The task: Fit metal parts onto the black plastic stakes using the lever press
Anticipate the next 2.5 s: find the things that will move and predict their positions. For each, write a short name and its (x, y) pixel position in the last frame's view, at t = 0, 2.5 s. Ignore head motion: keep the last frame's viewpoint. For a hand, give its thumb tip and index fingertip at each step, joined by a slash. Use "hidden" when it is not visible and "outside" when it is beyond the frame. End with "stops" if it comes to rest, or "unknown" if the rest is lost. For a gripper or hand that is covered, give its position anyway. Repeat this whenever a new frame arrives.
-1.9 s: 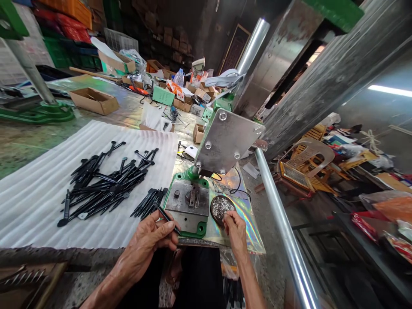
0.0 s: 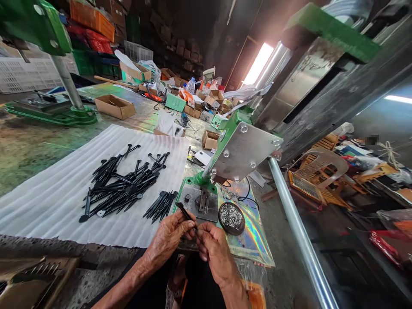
black plastic stake: (187, 215) (207, 191)
steel press lever with red grip: (300, 230) (260, 217)
left hand: (198, 220)/(197, 222) (202, 196)/(206, 197)
right hand: (196, 229)/(198, 236) (240, 235)/(239, 234)

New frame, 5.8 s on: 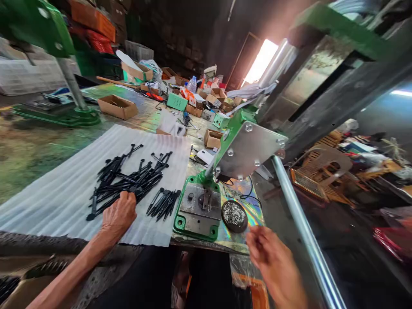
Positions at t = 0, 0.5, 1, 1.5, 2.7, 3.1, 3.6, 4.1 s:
black plastic stake: hidden (137, 192) (135, 194) hidden (184, 225) (182, 226) (183, 225) (186, 221)

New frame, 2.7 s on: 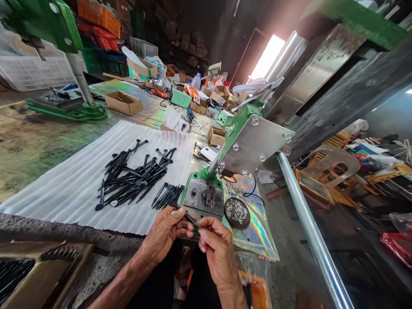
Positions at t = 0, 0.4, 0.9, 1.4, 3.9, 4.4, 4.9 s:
black plastic stake: (187, 217) (185, 218) (186, 217) (189, 214) (206, 182) (211, 185) (215, 185)
steel press lever with red grip: (311, 228) (311, 228) (311, 228) (311, 228) hidden hidden (271, 215)
left hand: (190, 209)/(186, 216) (189, 210)/(180, 218) (190, 210)/(185, 212) (200, 216)/(196, 215) (208, 188)/(209, 190) (208, 190)/(210, 191) (208, 191)/(212, 190)

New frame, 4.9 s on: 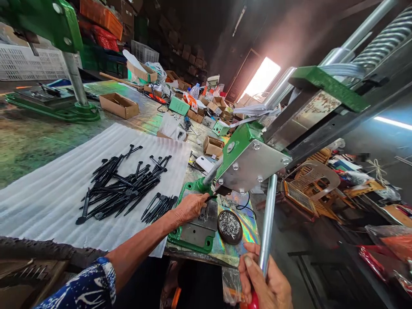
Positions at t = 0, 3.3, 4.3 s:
steel press lever with red grip: (267, 234) (310, 258) (310, 258)
left hand: (203, 205)/(207, 203) (133, 204)/(135, 206) (144, 222)/(139, 220)

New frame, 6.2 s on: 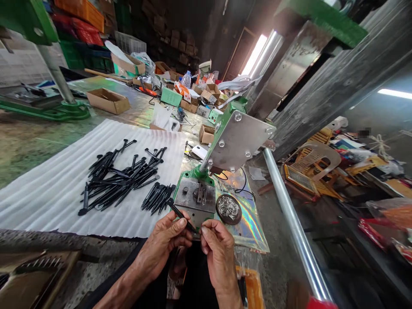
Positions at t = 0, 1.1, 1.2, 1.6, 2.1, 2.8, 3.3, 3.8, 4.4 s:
black plastic stake: (183, 217) (177, 216) (178, 215) (185, 203) (193, 181) (195, 180) (204, 182) stops
steel press lever with red grip: (292, 223) (292, 223) (292, 223) (292, 223) (292, 223) hidden hidden hidden (255, 202)
left hand: (189, 221)/(188, 220) (185, 219)/(185, 219) (186, 219)/(187, 219) (192, 206)/(193, 208) (198, 185)/(198, 187) (198, 184)/(198, 188) (200, 188)/(201, 190) stops
right hand: (204, 227)/(202, 229) (195, 229)/(194, 230) (194, 228)/(194, 228) (199, 215)/(198, 209) (238, 213)/(236, 206) unknown

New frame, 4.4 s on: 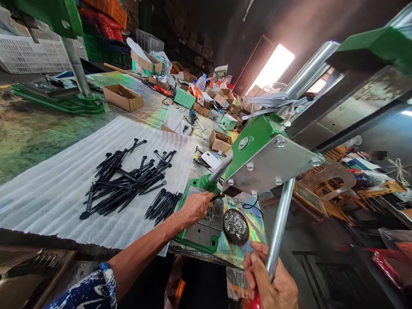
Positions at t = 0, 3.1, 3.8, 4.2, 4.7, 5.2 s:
black plastic stake: (153, 188) (152, 192) (155, 225) (160, 235) (168, 243) (184, 248)
steel press lever with red grip: (278, 233) (328, 268) stops
left hand: (210, 203)/(213, 202) (153, 191)/(151, 197) (158, 223)/(158, 236) (164, 238)/(159, 241) (173, 248)/(175, 239) (192, 247)/(189, 245)
right hand: (253, 252)/(253, 246) (305, 270)/(278, 271) (241, 237)/(236, 236) (241, 235)/(237, 235) (238, 230)/(238, 236) (238, 233)/(236, 237)

